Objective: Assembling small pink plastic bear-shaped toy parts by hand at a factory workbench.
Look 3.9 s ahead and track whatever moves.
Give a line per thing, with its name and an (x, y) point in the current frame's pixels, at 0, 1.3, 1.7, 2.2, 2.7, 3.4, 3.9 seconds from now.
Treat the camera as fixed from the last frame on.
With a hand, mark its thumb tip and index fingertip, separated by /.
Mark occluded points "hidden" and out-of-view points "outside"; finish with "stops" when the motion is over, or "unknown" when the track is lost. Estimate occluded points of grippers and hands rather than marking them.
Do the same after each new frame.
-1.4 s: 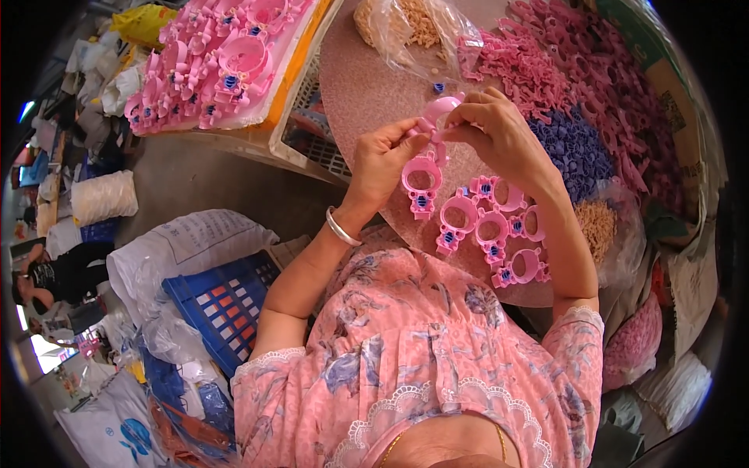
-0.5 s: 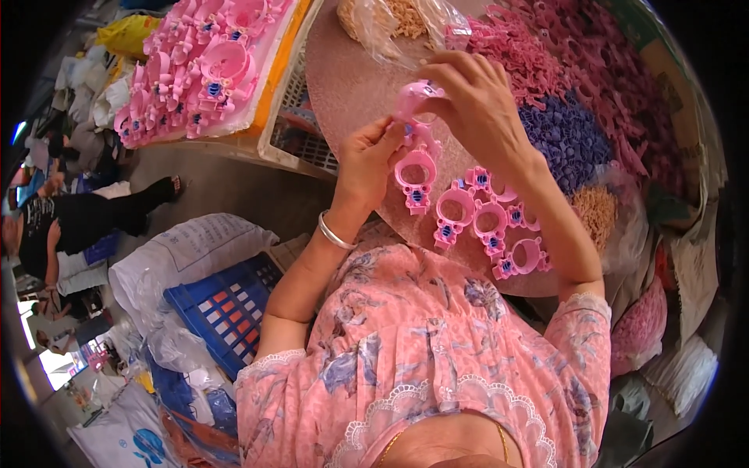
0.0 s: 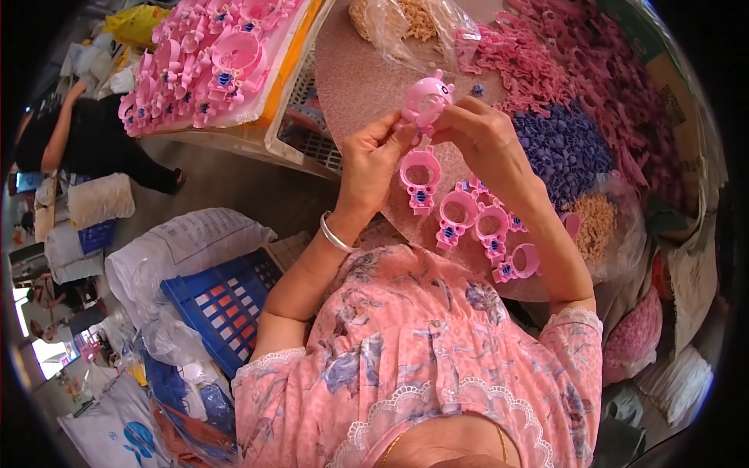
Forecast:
pink plastic bear toy shell: (425, 105) outside outside outside hidden hidden hidden
left hand: (411, 126)/(413, 111) outside outside outside outside (409, 121)/(419, 98) outside
right hand: (443, 130)/(441, 122) (512, 13)/outside (596, 92)/(581, 61) (627, 130)/(612, 103) (622, 138)/(618, 119) (570, 195)/(572, 192) (565, 187)/(566, 183)

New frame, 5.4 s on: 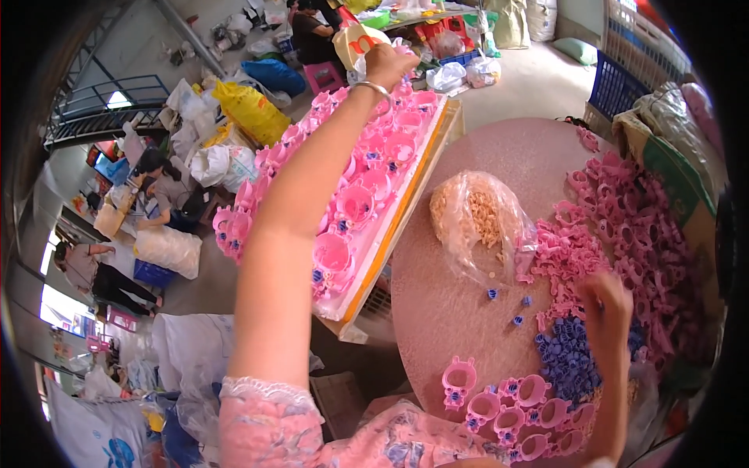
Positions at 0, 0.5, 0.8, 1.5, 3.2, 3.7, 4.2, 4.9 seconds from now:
pink plastic bear toy shell: (403, 56) (350, 322) (348, 354) (419, 333) (461, 350) (456, 359) (450, 341) (446, 341)
left hand: (414, 66)/(399, 62) (340, 335)/(342, 295) (337, 371)/(340, 332) (420, 346)/(422, 329) (447, 368)/(461, 343) (443, 375)/(453, 350) (421, 351)/(414, 317) (428, 347)/(435, 337)
right hand: (582, 287)/(583, 284) (423, 98)/(423, 95) (414, 103)/(420, 95) (431, 239)/(438, 234) (430, 113)/(425, 109) (394, 113)/(400, 110) (502, 154)/(499, 160) (540, 394)/(535, 377)

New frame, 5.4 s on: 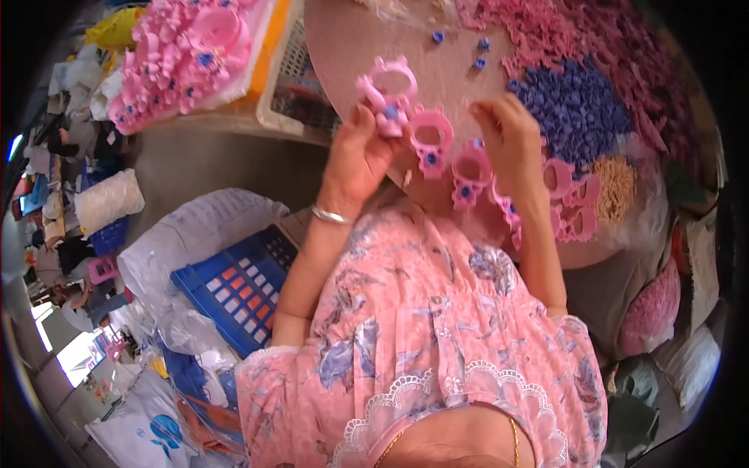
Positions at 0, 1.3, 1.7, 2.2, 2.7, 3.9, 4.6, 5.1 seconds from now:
pink plastic bear toy shell: (390, 94) (417, 127) (423, 128) (424, 127) (425, 125) (390, 100) stops
tiny beige plastic connector: (407, 178) hidden (419, 132) hidden hidden hidden hidden hidden
left hand: (361, 107)/(379, 96) (420, 158)/(423, 156) (423, 163)/(433, 166) (435, 168)/(434, 160) (438, 163)/(446, 163) (399, 135)/(401, 118) (397, 131)/(388, 114) (394, 128)/(393, 113)
right hand: (480, 111)/(480, 105) (427, 140)/(427, 126) (436, 150)/(436, 138) (446, 139)/(432, 129) (451, 137)/(436, 127) (403, 106)/(398, 101) (405, 102)/(398, 100) (399, 93)/(396, 93)

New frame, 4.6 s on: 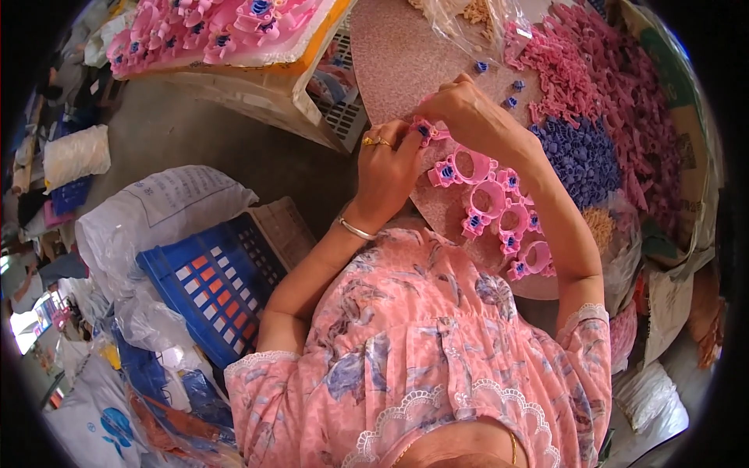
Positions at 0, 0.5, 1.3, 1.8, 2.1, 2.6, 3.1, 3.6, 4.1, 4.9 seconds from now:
pink plastic bear toy shell: (428, 124) (433, 121) (453, 104) (433, 80) (411, 83) (426, 78) (456, 81) (469, 91) (432, 84) (446, 87)
small pink toy arm piece: hidden hidden hidden hidden (531, 110) (531, 103) (476, 123) (468, 121) (437, 105) (446, 115)
left hand: (421, 149)/(420, 130) (423, 146)/(429, 131) (431, 139)/(440, 121) (414, 101)/(412, 77) (391, 93)/(396, 86) (409, 94)/(414, 82) (432, 97)/(440, 85) (442, 109)/(449, 87) (419, 104)/(413, 84) (423, 114)/(419, 86)
right hand: (438, 122)/(430, 118) (438, 112)/(435, 112) (474, 90)/(466, 93) (513, 61)/(507, 61) (538, 112)/(542, 106) (535, 99)/(533, 94) (473, 132)/(481, 123) (471, 124)/(481, 116) (440, 109)/(455, 98) (451, 117)/(467, 110)

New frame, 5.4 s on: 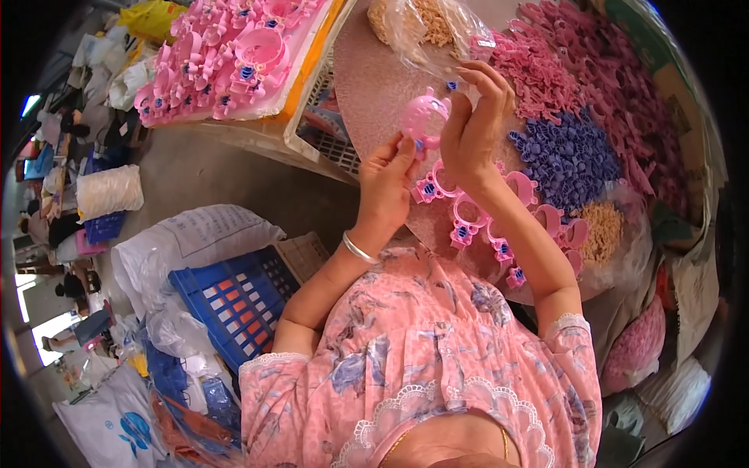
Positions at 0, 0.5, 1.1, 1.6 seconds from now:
pink plastic bear toy shell: (425, 122) (426, 109) outside outside
left hand: (408, 140)/(413, 127) (399, 130)/(409, 118) outside outside
right hand: (458, 89)/(461, 75) (455, 94)/(460, 55) (594, 154)/(599, 133) (610, 171)/(611, 158)

